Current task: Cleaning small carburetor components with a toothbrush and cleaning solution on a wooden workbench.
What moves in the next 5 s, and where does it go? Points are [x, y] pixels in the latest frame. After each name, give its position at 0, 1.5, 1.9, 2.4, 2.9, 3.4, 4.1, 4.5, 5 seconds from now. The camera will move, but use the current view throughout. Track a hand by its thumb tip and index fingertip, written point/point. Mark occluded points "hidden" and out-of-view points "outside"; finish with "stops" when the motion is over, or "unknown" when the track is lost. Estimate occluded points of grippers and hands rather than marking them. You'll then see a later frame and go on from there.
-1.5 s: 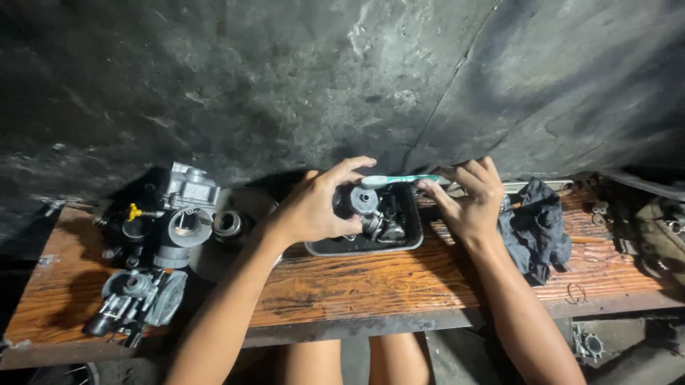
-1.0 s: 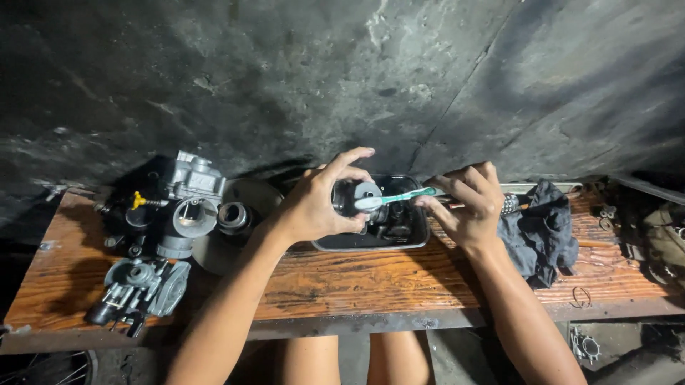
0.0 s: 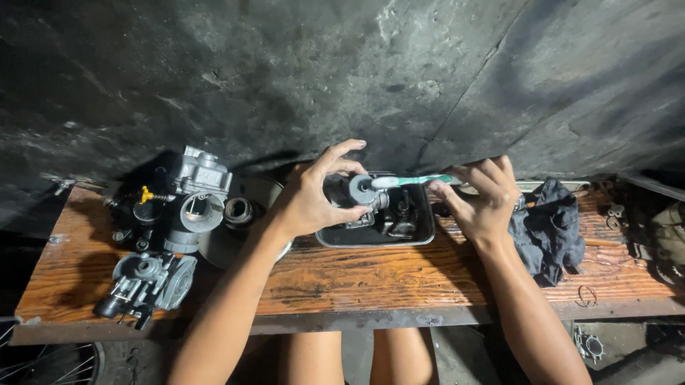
green and white toothbrush: [420, 180] [410, 181] [407, 192] [403, 190] [418, 176] [408, 186] [406, 195] [409, 189] [411, 191]
small gray carburetor body with round cap: [363, 199] [365, 205] [358, 198] [364, 206] [356, 198] [350, 193] stops
left hand: [365, 212]/[368, 146] [364, 218]/[367, 147] [361, 210]/[361, 139] [368, 223]/[373, 149] [361, 210]/[366, 168] [360, 192]/[362, 164] [356, 189]/[359, 163] stops
right hand: [432, 183]/[448, 174] [425, 186]/[440, 177] [422, 192]/[437, 181] [418, 193]/[433, 181] [433, 181]/[450, 172] [419, 187]/[434, 175] [416, 197]/[429, 183] [425, 189]/[440, 177] [422, 195]/[438, 181]

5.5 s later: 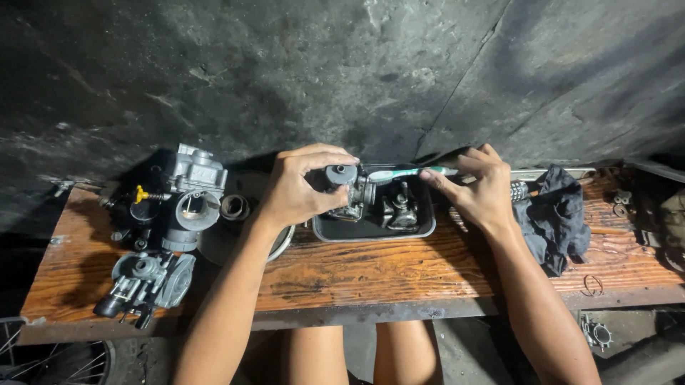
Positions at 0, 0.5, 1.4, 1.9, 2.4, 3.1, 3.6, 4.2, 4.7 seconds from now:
green and white toothbrush: [415, 171] [409, 178] [387, 187] [394, 186] [389, 182] [394, 191] [397, 183] [397, 181] [419, 168]
left hand: [349, 190]/[356, 163] [347, 179]/[351, 153] [352, 173]/[357, 150] [350, 174]/[350, 149] [358, 176]/[348, 152] [355, 174]/[347, 152] stops
right hand: [426, 175]/[446, 174] [423, 180]/[434, 169] [403, 190]/[407, 177] [409, 186]/[418, 174] [405, 185]/[411, 173] [408, 193]/[413, 180] [410, 187]/[418, 174] [414, 181]/[422, 168] [434, 174]/[459, 171]

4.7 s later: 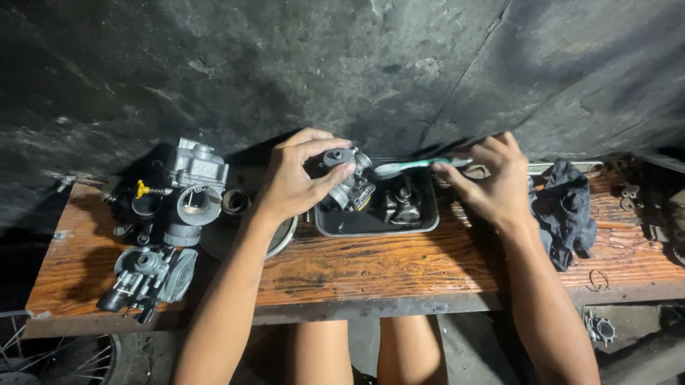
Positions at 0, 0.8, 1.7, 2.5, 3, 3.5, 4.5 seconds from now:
green and white toothbrush: [422, 163] [426, 167] [410, 181] [395, 188] [393, 200] [404, 193] [410, 182]
left hand: [352, 168]/[351, 145] [350, 168]/[351, 147] [353, 176]/[354, 154] [355, 170]/[354, 149] [354, 166]/[351, 147] [351, 165]/[356, 149] [359, 180]/[360, 141]
right hand: [437, 168]/[463, 165] [451, 170]/[467, 156] [431, 179]/[436, 167] [416, 186]/[419, 175] [413, 196]/[417, 188] [426, 186]/[429, 175] [427, 180]/[432, 167]

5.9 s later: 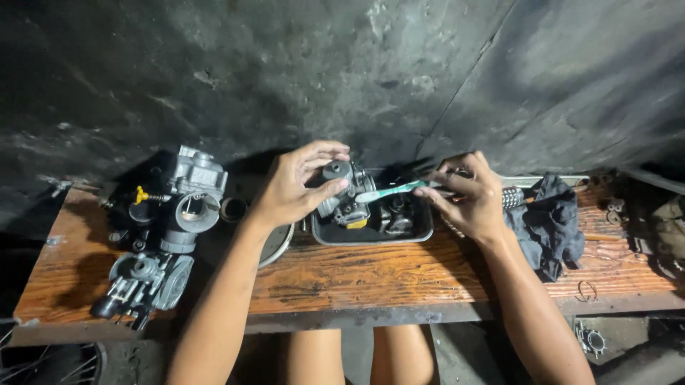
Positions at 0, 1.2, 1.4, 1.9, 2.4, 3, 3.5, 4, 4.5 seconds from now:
green and white toothbrush: [404, 188] [417, 172] [418, 183] [412, 189] [399, 199] [411, 189] [410, 184] [416, 182] [412, 188]
small gray carburetor body with round cap: [345, 190] [350, 196] [351, 198] [353, 199] [356, 198] [353, 198] [354, 196] [350, 195] [348, 194]
left hand: [349, 184]/[349, 146] [351, 195]/[354, 152] [349, 193]/[356, 154] [353, 193]/[362, 159] [362, 195]/[368, 165] [352, 186]/[365, 166] [349, 187]/[365, 157] [354, 190]/[356, 158] [349, 186]/[362, 157]
right hand: [420, 187]/[428, 177] [431, 173]/[441, 165] [432, 186]/[439, 173] [425, 191]/[430, 177] [414, 200]/[422, 185] [427, 190]/[435, 176] [431, 184]/[439, 172] [430, 186]/[434, 174] [426, 191]/[432, 177]

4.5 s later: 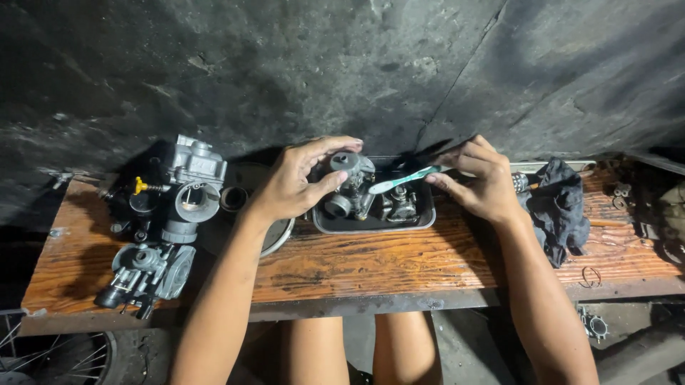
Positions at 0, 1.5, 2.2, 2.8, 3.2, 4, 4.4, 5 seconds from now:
green and white toothbrush: [413, 176] [422, 160] [424, 149] [401, 176] [408, 170] [408, 170] [401, 179] [400, 180]
left hand: [350, 174]/[362, 145] [353, 177]/[341, 126] [346, 169]/[349, 135] [356, 174]/[359, 142] [359, 177]/[359, 141] [361, 172]/[359, 139] [360, 169]/[354, 136] [360, 174]/[353, 137]
right hand: [428, 178]/[434, 164] [440, 162]/[451, 151] [451, 152]/[466, 142] [432, 172]/[437, 163] [437, 167]/[445, 159] [435, 168]/[444, 161] [429, 175]/[433, 168] [428, 175]/[435, 168]

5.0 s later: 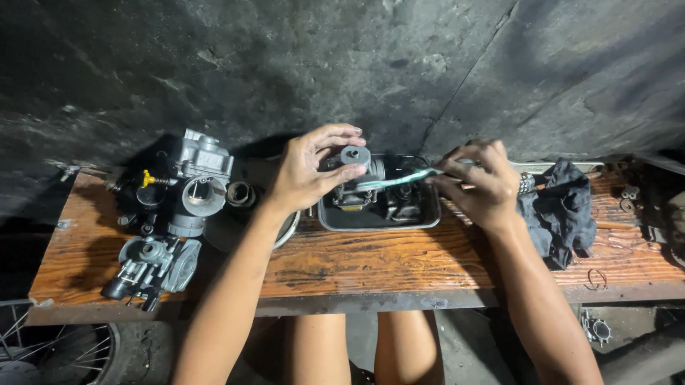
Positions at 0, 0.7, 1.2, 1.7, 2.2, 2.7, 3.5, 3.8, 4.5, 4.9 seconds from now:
green and white toothbrush: [406, 179] [404, 184] [393, 186] [392, 190] [391, 187] [395, 188] [394, 179] [398, 177] [401, 191] [399, 193]
right hand: [434, 174]/[441, 167] [430, 181]/[436, 172] [419, 183]/[425, 175] [419, 187]/[421, 167] [420, 184]/[425, 169] [421, 182]/[427, 169] [421, 177]/[430, 166] [427, 173]/[434, 163] [425, 186]/[432, 174] [423, 191]/[428, 178]

